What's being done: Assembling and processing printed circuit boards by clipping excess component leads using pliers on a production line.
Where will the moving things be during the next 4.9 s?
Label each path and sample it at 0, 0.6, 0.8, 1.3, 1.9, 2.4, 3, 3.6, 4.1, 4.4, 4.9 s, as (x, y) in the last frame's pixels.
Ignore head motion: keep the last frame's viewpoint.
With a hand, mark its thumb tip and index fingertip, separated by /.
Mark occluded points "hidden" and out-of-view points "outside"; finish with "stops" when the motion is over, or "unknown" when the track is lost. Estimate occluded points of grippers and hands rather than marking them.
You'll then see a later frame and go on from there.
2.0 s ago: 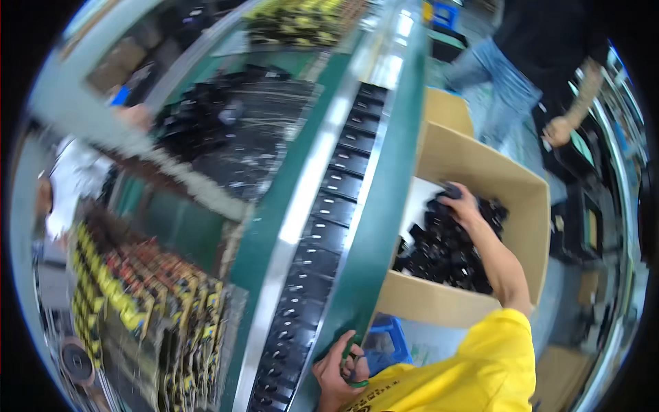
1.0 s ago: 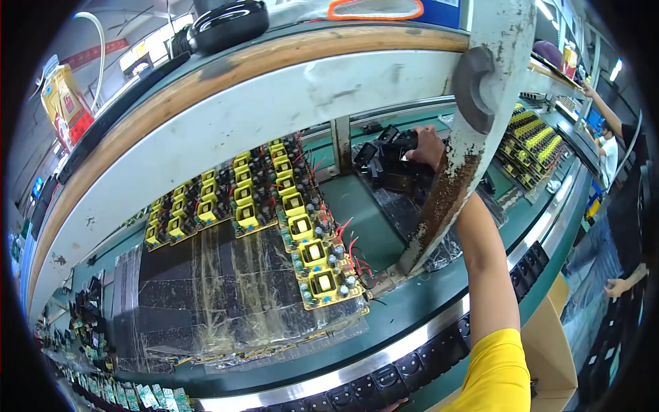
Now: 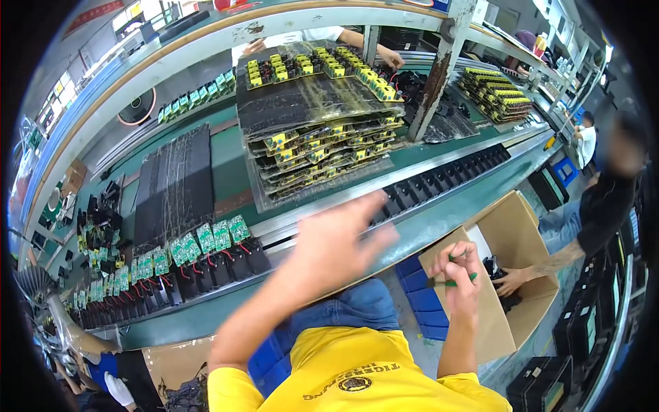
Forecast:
green-handled cutting pliers: (449, 281) (420, 277) (431, 265) (381, 178) (372, 222) (375, 225) (356, 232) (339, 249) stops
yellow and green circuit board with wires: hidden hidden hidden (324, 190) (307, 247) (300, 246) (274, 232) (287, 231) stops
left hand: (389, 234)/(378, 196) (342, 84)/(335, 76) (343, 80)/(337, 74) (333, 203)/(335, 131) (324, 255)/(326, 239) (319, 238)/(316, 236) (294, 232)/(293, 230) (302, 234)/(299, 233) stops
right hand: (444, 266)/(452, 248) (434, 244)/(421, 249) (434, 237)/(426, 232) (343, 209)/(339, 165) (328, 244)/(332, 235) (337, 241)/(339, 229) (328, 249)/(325, 233) (325, 256)/(323, 240) stops

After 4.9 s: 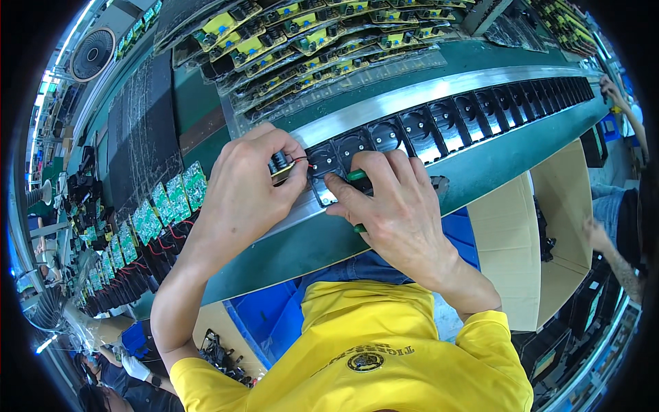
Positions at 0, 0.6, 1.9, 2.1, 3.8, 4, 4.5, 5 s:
green-handled cutting pliers: (361, 191) (368, 186) (354, 114) (419, 133) (367, 187) (368, 188) (416, 198) (341, 138)
yellow and green circuit board with wires: (280, 165) (301, 165) hidden hidden (291, 168) (295, 168) (304, 171) (313, 174)
black plastic adapter casing: (325, 171) (330, 170) (331, 186) (331, 186) (330, 171) (332, 171) (323, 184) (323, 184)
left hand: (294, 167)/(291, 163) (302, 167)/(302, 161) (322, 164)/(320, 156) (331, 154)/(325, 149) (309, 165)/(307, 162) (310, 165)/(306, 161) (328, 168)/(328, 165) (318, 173)/(316, 169)
right hand: (337, 200)/(333, 180) (348, 204)/(335, 178) (368, 57)/(355, 72) (398, 105)/(376, 77) (344, 200)/(344, 193) (345, 199)/(345, 193) (345, 210)/(348, 138) (371, 58)/(313, 79)

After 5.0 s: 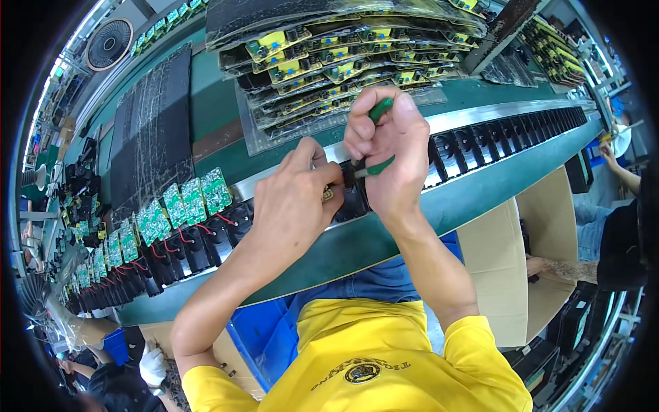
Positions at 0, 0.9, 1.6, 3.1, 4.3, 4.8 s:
green-handled cutting pliers: (368, 160) (382, 204) hidden (552, 169) (428, 173) (402, 209)
yellow and green circuit board with wires: (327, 193) (331, 180) (253, 159) hidden hidden hidden
yellow and green circuit board with wires: hidden hidden hidden (456, 13) (324, 223) (271, 231)
black plastic adapter casing: (352, 198) (344, 196) (277, 224) hidden hidden hidden
left hand: (332, 192)/(330, 188) (321, 199)/(330, 176) (289, 212)/(284, 199) (457, 15)/outside (319, 177)/(345, 171) (307, 200)/(307, 199)
right hand: (399, 95)/(348, 106) (362, 216)/(357, 203) (528, 128)/(534, 117) (538, 153)/(541, 132) (356, 184)/(354, 172) (361, 205)/(361, 206)

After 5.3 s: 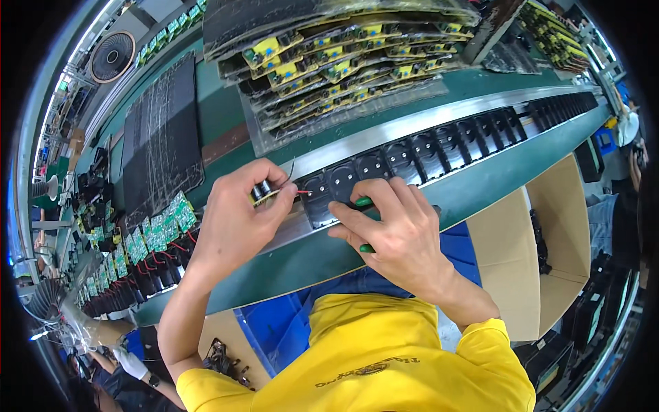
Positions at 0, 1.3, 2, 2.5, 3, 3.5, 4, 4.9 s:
green-handled cutting pliers: (366, 213) (389, 190) (383, 211) (379, 225) (364, 207) (365, 207) (364, 209) (333, 178)
yellow and green circuit board with wires: (265, 192) (274, 203) (284, 201) (291, 200) (286, 196) (291, 193) (299, 201) hidden
left hand: (286, 194)/(280, 193) (292, 197)/(296, 193) (281, 199)/(293, 197) (296, 203)/(300, 189) (303, 195)/(301, 191) (302, 192)/(301, 189) (309, 193)/(307, 192) (320, 194)/(318, 191)
right hand: (344, 222)/(341, 208) (337, 206)/(329, 168) (304, 116)/(286, 142) (316, 202)/(309, 157) (342, 219)/(342, 204) (340, 220)/(342, 206) (325, 215)/(320, 188) (336, 115)/(316, 127)

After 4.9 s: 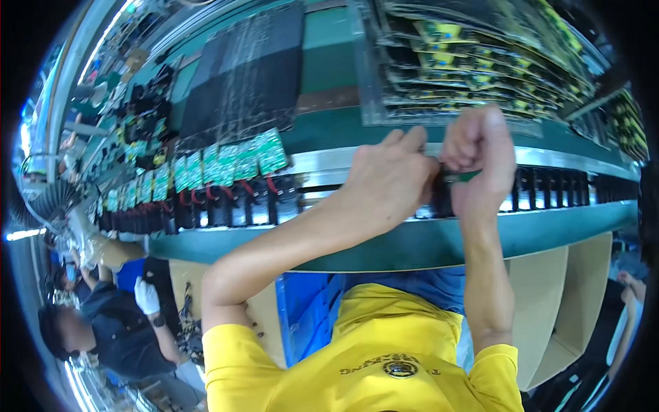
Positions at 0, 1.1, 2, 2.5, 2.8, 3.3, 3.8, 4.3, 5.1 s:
green-handled cutting pliers: (460, 175) (585, 188) (603, 210) (582, 234) (544, 227) (461, 218) (460, 218) (460, 217) (478, 254)
yellow and green circuit board with wires: hidden hidden (594, 138) (528, 218) (448, 214) (388, 163) (391, 161) (391, 167) (391, 175)
black plastic adapter casing: (441, 196) (322, 211) (348, 215) (372, 219) hidden hidden hidden hidden hidden
black plastic adapter casing: (474, 187) (474, 187) (474, 187) (474, 187) (474, 187) (430, 189) (428, 189) (428, 189) (437, 195)
left hand: (420, 183)/(418, 180) (298, 178)/(326, 154) (589, 143)/(609, 113) (511, 225)/(538, 189) (477, 221)/(488, 208) (408, 172)/(403, 169) (407, 168)/(402, 164) unknown
right hand: (485, 121)/(461, 122) (573, 181)/(578, 180) (590, 179)/(598, 163) (541, 211)/(559, 193) (488, 242)/(501, 218) (439, 217)/(446, 203) (438, 217)/(444, 205) (438, 217)/(444, 206) (449, 217)/(457, 182)

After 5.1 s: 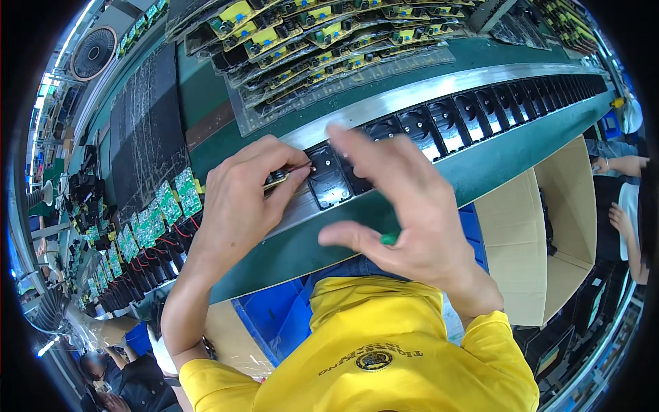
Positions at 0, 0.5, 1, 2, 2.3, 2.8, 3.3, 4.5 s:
green-handled cutting pliers: (388, 237) (338, 141) (320, 161) (370, 190) (370, 188) (371, 187) (387, 190) (368, 183)
yellow and green circuit board with wires: (275, 180) hidden hidden (294, 180) (298, 178) (301, 177) hidden (307, 168)
black plastic adapter casing: (327, 176) (327, 176) (327, 176) (331, 174) (331, 173) (332, 172) (351, 181) (323, 180)
left hand: (295, 172)/(296, 169) (294, 176)/(303, 170) (297, 175)/(302, 173) (309, 167)/(312, 164) (309, 164)/(310, 163) (309, 164)/(310, 162) (308, 173)/(310, 168) (302, 189)/(304, 165)
right hand: (336, 207)/(331, 164) (388, 52)/(324, 78) (328, 73)/(292, 105) (354, 196)/(351, 190) (352, 197)/(349, 189) (352, 196)/(351, 189) (324, 206)/(321, 154) (350, 198)/(345, 185)

